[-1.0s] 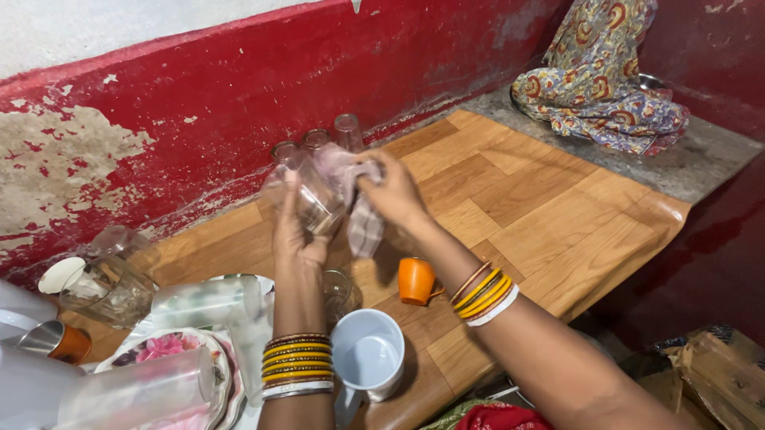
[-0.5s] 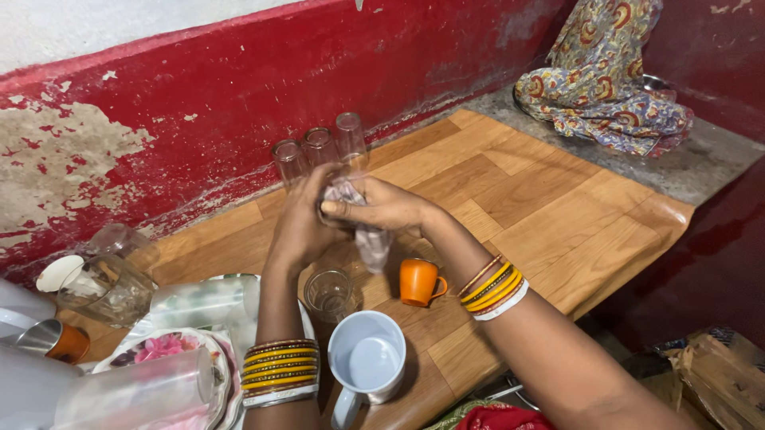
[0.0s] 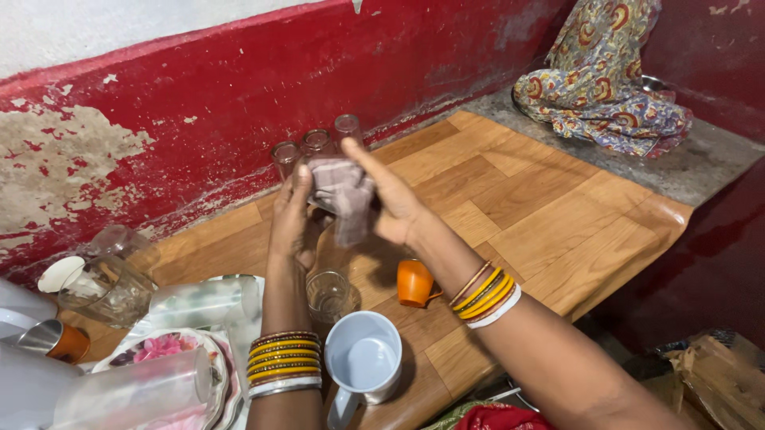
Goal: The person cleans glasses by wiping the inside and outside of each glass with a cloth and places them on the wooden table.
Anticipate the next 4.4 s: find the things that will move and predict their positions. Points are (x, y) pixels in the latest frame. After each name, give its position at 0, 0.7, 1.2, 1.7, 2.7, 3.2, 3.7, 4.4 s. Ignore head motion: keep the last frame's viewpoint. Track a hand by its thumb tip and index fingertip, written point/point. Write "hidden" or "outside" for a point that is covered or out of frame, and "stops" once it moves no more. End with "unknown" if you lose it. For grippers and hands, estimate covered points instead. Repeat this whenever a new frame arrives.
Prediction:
clear drinking glass: (329, 193) (343, 179) (313, 210) (339, 218) (320, 209) (309, 207) (314, 200) (306, 202)
pale pink wiping cloth: (344, 195) (328, 203) (336, 215) (347, 165) (355, 237) (310, 186) (348, 219) (331, 208)
left hand: (303, 167)/(315, 158) (298, 166)/(321, 171) (291, 185)/(304, 186) (336, 192)/(331, 174) (305, 188)/(300, 187) (282, 193)/(306, 182) (275, 186)/(287, 183) (250, 213)/(285, 189)
right hand: (354, 140)/(321, 168) (331, 181)/(314, 174) (317, 208)/(308, 191) (320, 137)/(333, 159) (348, 192)/(339, 199) (317, 183)/(305, 164) (341, 178)/(332, 181) (314, 215)/(312, 194)

